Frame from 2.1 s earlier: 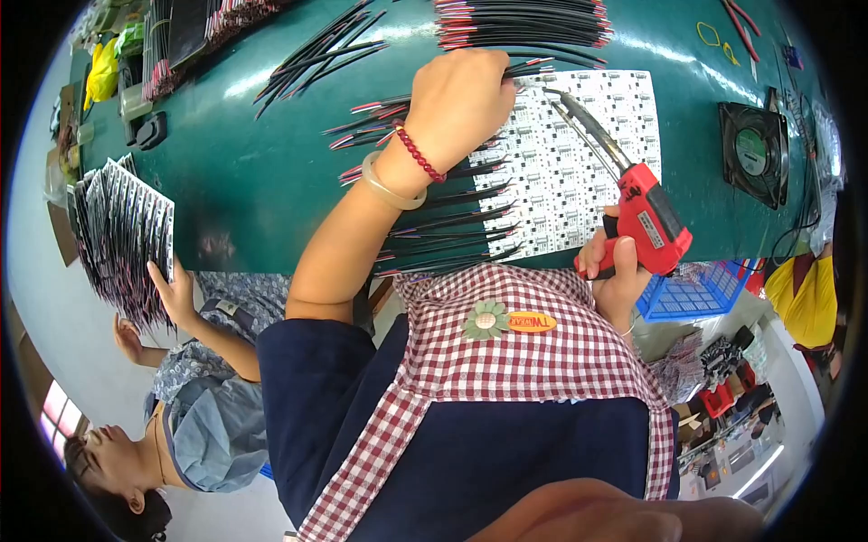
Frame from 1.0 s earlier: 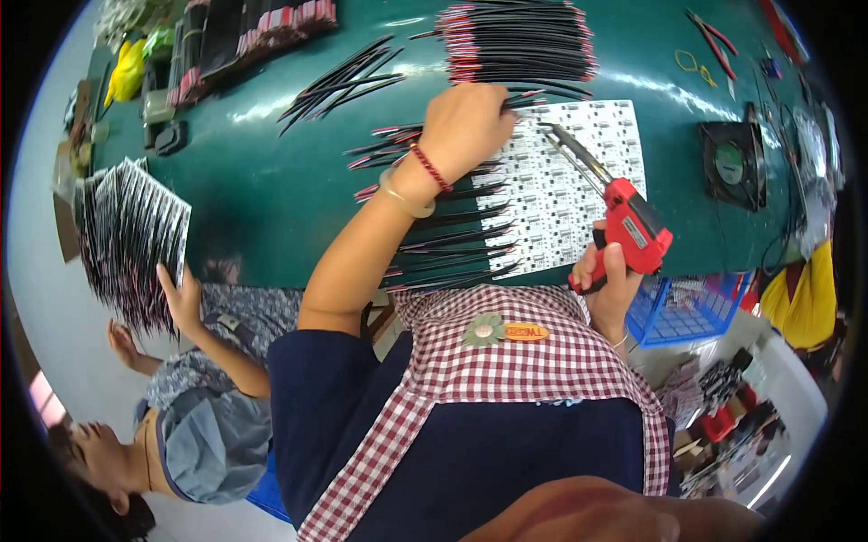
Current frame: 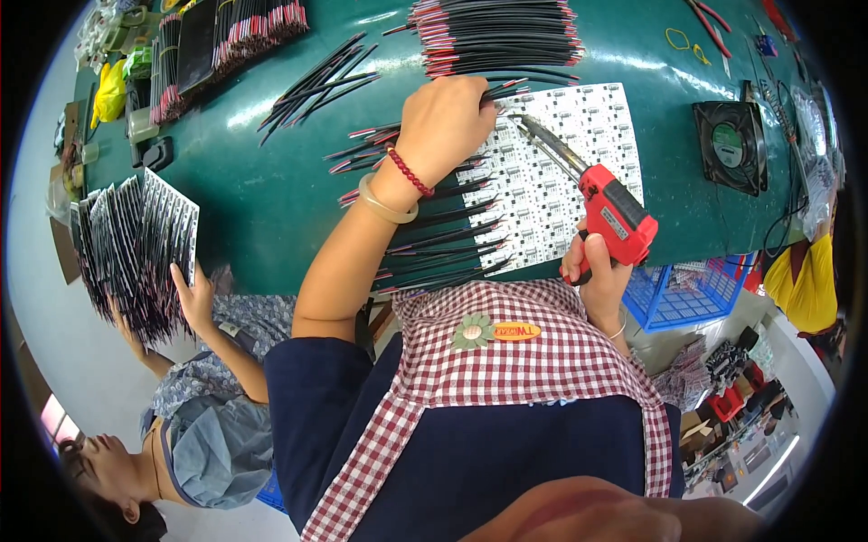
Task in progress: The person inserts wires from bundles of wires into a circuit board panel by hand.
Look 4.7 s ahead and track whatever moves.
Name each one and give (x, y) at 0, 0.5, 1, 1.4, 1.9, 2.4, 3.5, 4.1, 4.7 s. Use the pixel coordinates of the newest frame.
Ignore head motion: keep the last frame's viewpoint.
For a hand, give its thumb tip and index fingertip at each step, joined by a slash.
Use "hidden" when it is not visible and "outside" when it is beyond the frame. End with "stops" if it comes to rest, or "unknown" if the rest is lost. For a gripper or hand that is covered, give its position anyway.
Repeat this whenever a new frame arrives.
red soldering gun: (605, 201) (613, 202) (635, 197) (660, 199) (672, 197) (676, 209) (605, 203) (610, 206) (614, 204)
small bunch of black wires: (494, 92) (495, 90) (488, 77) hidden hidden hidden (486, 120) stops
left hand: (491, 105)/(477, 102) (489, 104)/(473, 101) (478, 95)/(465, 93) (126, 102)/(125, 104) (315, 40)/(317, 40) (479, 150)/(467, 148) (492, 130)/(468, 129) stops
right hand: (592, 233)/(581, 217) (598, 237)/(586, 212) (620, 233)/(606, 209) (655, 224)/(636, 203) (669, 221)/(648, 199) (668, 233)/(644, 212) (590, 240)/(583, 219) (597, 242)/(588, 221) (602, 239)/(589, 229)

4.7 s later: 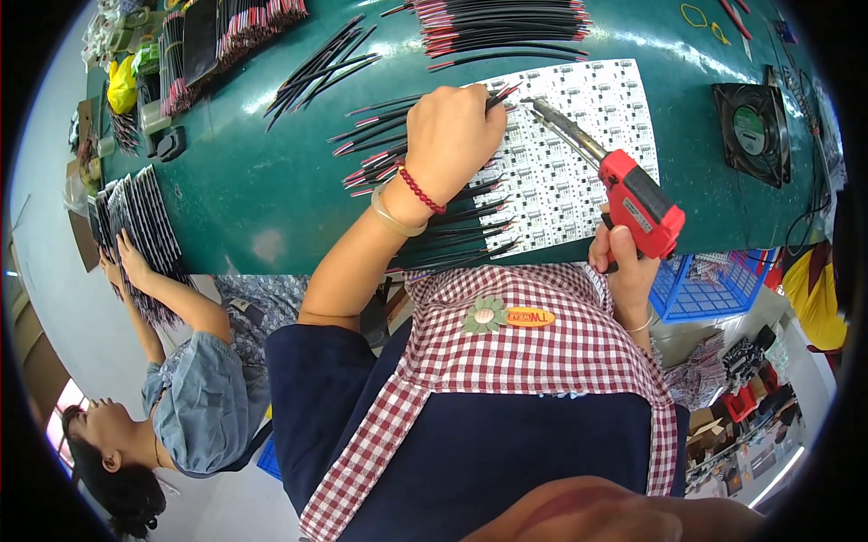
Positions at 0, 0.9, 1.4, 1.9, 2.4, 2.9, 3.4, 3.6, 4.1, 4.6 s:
red soldering gun: (628, 188) (631, 189) (628, 195) (622, 200) (623, 205) (639, 209) (619, 210) (625, 211) (632, 214) (637, 215)
left hand: (495, 107)/(476, 114) (496, 106)/(480, 114) (498, 105)/(482, 111) (502, 104)/(484, 108) (501, 105)/(483, 108) (501, 104)/(483, 108) (504, 106)/(485, 109) (504, 106)/(485, 107) (503, 106)/(484, 109) (501, 107)/(481, 94)
right hand: (614, 225)/(602, 214) (621, 226)/(605, 203) (617, 229)/(603, 223) (605, 235)/(599, 216) (603, 241)/(599, 217) (619, 243)/(612, 212) (599, 242)/(595, 225) (602, 244)/(597, 224) (608, 245)/(600, 220) (615, 248)/(608, 216)

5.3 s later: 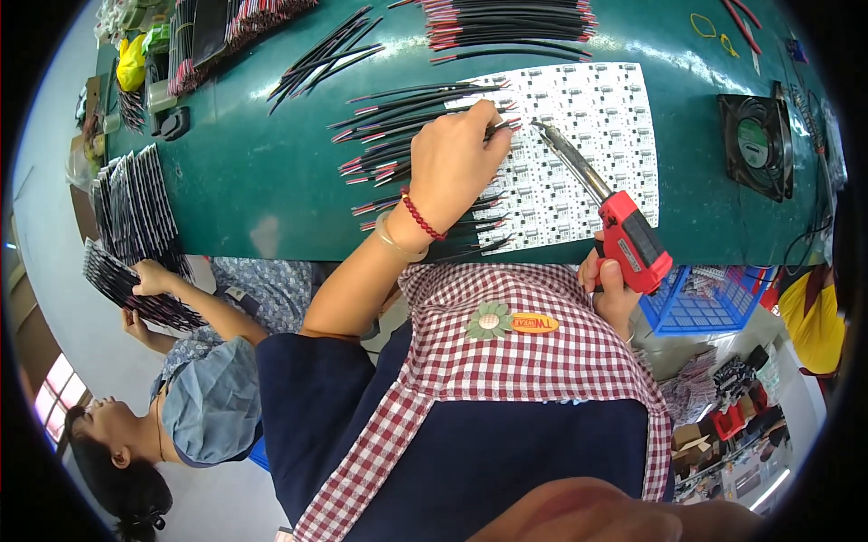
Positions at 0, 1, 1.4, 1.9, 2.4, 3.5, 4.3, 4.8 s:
red soldering gun: (625, 228) (617, 222) (628, 222) (626, 224) (636, 225) (615, 238) stops
right hand: (607, 259)/(599, 228) (596, 256)/(589, 236) (611, 253)/(600, 230) (606, 252)/(594, 266) (618, 262)/(607, 226) (585, 268)/(585, 241) (596, 274)/(593, 238) (590, 272)/(585, 257)

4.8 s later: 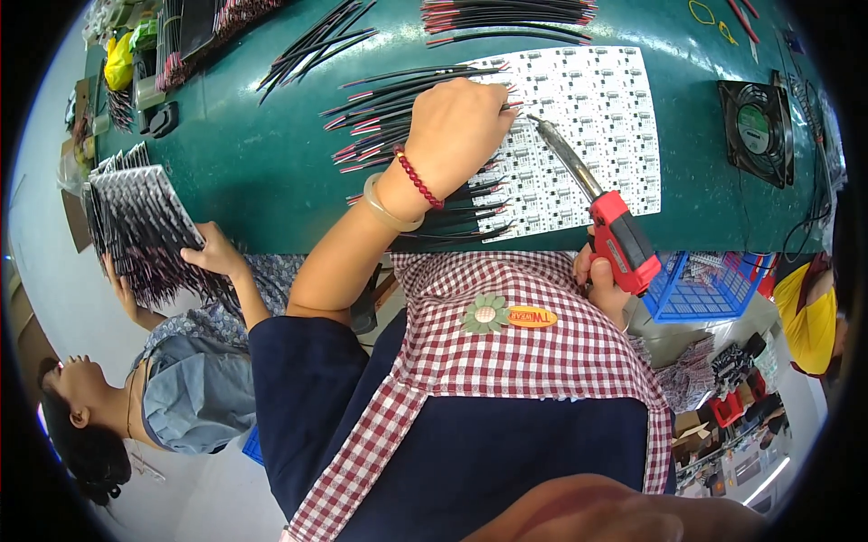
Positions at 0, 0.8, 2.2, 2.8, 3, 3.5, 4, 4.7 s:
red soldering gun: (616, 228) (624, 231) (633, 243) (620, 236) (617, 235) (621, 233) (638, 233) (624, 233)
small bunch of black wires: (506, 106) (500, 108) (506, 137) (507, 133) (508, 131) stops
left hand: (511, 112)/(492, 111) (507, 118)/(488, 108) (507, 141)/(501, 135) (515, 134)/(496, 139) stops
right hand: (593, 259)/(587, 244) (604, 266)/(597, 228) (613, 275)/(605, 232) (596, 267)/(596, 227) (593, 267)/(590, 235) (600, 268)/(592, 236) (619, 267)/(606, 228) (603, 268)/(593, 242)

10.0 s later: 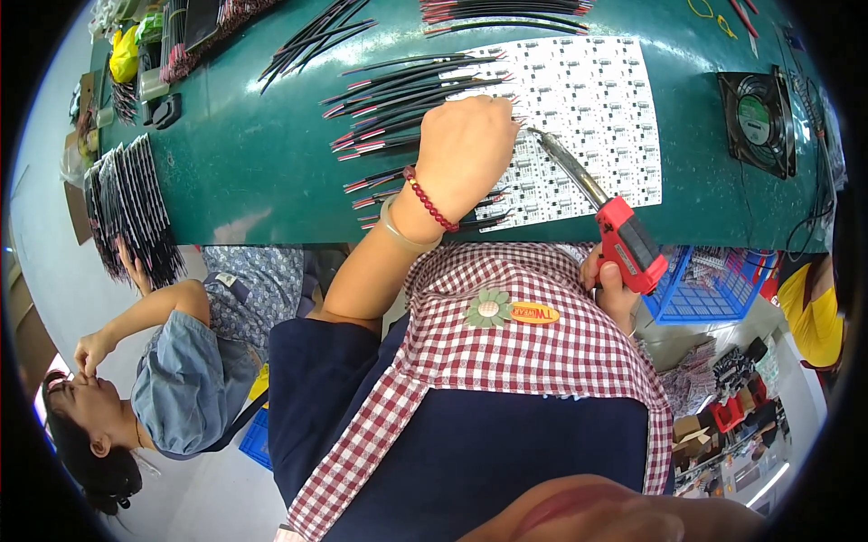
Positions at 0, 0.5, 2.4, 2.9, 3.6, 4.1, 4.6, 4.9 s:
red soldering gun: (623, 232) (616, 238) (616, 243) (620, 241) (653, 234) (654, 248) (627, 250) (622, 246)
left hand: (515, 127)/(495, 128) (517, 126)/(498, 127) (513, 124)/(494, 125) (517, 121)/(495, 120) (513, 133)/(505, 129) (482, 114)/(462, 114) (515, 145)/(503, 143) (516, 151)/(497, 153)
right hand: (603, 266)/(595, 235) (593, 266)/(583, 262) (586, 268)/(584, 264) (587, 266)/(583, 262) (630, 260)/(629, 218) (632, 281)/(627, 233) (604, 280)/(593, 284) (601, 273)/(591, 276)

